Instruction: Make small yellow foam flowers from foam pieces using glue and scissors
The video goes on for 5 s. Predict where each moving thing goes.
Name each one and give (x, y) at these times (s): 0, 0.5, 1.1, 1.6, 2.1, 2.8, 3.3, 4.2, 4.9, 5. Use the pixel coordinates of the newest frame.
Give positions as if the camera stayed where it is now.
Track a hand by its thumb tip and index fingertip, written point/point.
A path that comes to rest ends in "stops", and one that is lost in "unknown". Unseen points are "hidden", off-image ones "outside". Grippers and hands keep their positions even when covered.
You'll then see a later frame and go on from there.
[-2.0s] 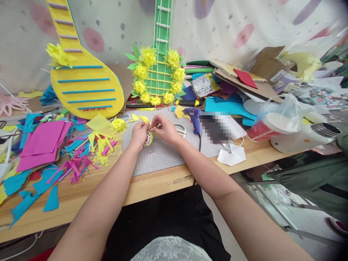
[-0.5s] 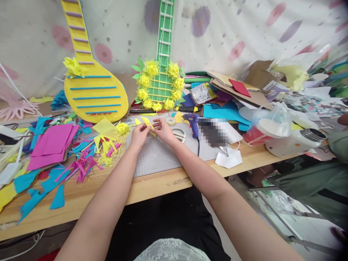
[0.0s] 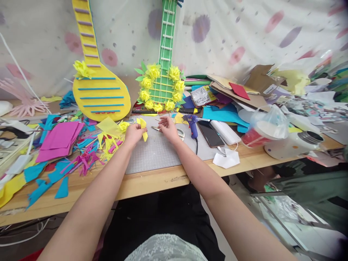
bunch of yellow foam petals: (144, 129) (152, 132) (146, 125) (152, 130) (150, 128) (149, 127) (151, 127) (153, 133) (156, 133) (156, 132)
silver scissors: (177, 133) (168, 133) (174, 127) stops
left hand: (148, 129)/(145, 128) (157, 128)/(157, 130) (148, 128)/(148, 131) (153, 134)/(149, 126) (149, 132)/(147, 124) (149, 132)/(148, 120) (150, 134)/(151, 123) (147, 130)/(152, 120) (153, 131)/(154, 131) (153, 131)/(154, 131)
right hand: (160, 125)/(159, 119) (172, 135)/(171, 129) (162, 125)/(157, 119) (155, 128)/(153, 120) (153, 131)/(154, 121) (153, 130)/(151, 122) (153, 131)/(150, 129) (155, 130)/(153, 129) stops

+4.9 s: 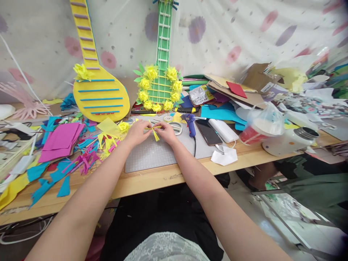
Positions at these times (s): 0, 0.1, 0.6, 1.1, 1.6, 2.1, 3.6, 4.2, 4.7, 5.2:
left hand: (152, 130)/(152, 130) (152, 130)/(153, 130) (150, 129)/(151, 130) (154, 133)/(152, 128) (152, 133)/(152, 128) (147, 129)/(148, 128) (148, 135)/(148, 134) (146, 136)/(146, 137) (148, 135)/(147, 134) (147, 134)/(145, 134)
right hand: (154, 129)/(153, 128) (154, 129)/(153, 128) (153, 130)/(152, 129) (154, 129)/(154, 129) (154, 129)/(154, 129) (151, 131)/(151, 128) (153, 134)/(151, 134) (152, 134)/(150, 136) (152, 133)/(151, 135) (155, 131)/(156, 132)

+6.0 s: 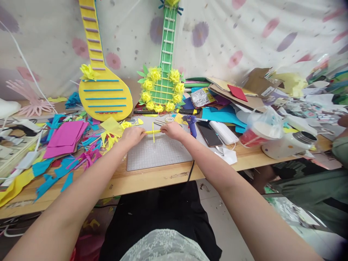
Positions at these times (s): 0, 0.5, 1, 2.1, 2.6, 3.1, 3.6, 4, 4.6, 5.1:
left hand: (146, 134)/(145, 134) (147, 132)/(146, 127) (148, 131)/(150, 132) (144, 131)/(144, 132) (138, 124)/(140, 119) (147, 132)/(146, 124) (142, 132)/(142, 123) (141, 128)/(139, 123) (149, 136)/(146, 126) (148, 137)/(150, 132)
right hand: (161, 130)/(161, 132) (162, 129)/(160, 130) (160, 128)/(155, 123) (157, 132)/(158, 132) (160, 131)/(159, 132) (156, 128)/(157, 130) (162, 119)/(161, 117) (158, 120)/(157, 122) (154, 132)/(152, 132) (153, 132)/(151, 133)

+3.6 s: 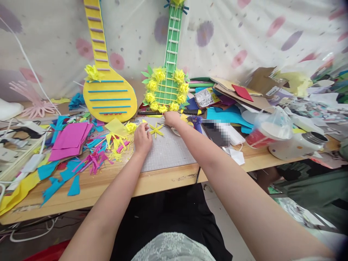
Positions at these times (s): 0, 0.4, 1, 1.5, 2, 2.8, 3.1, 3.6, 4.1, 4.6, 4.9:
left hand: (147, 133)/(148, 124) (147, 129)/(144, 124) (154, 137)/(151, 127) (153, 138)/(155, 133) stops
right hand: (167, 120)/(165, 118) (164, 121)/(162, 123) (160, 133)/(158, 133) stops

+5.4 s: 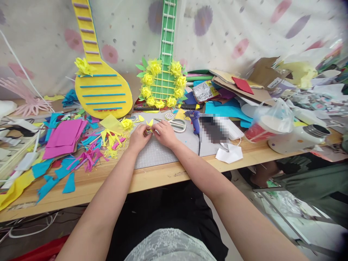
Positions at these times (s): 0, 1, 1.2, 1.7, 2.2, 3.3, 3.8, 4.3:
bunch of yellow foam petals: (150, 126) (152, 131) (152, 132) (152, 132) (153, 131) (153, 132) (153, 134) (152, 131)
left hand: (150, 133)/(151, 130) (149, 135)/(149, 127) (149, 134)/(149, 128) (148, 134)/(150, 133) (150, 131)/(151, 132) (152, 132)/(147, 123) (152, 131)/(151, 131) (151, 129)/(151, 129)

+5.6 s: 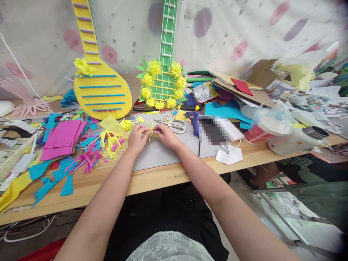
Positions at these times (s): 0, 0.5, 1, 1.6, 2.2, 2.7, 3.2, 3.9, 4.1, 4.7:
left hand: (150, 132)/(150, 132) (151, 131)/(150, 131) (150, 131)/(149, 132) (150, 131)/(149, 133) (151, 130)/(148, 130) (151, 131)/(150, 131) (151, 130)/(151, 129) (147, 128)/(145, 127) (151, 129)/(150, 127) (151, 129)/(151, 129)

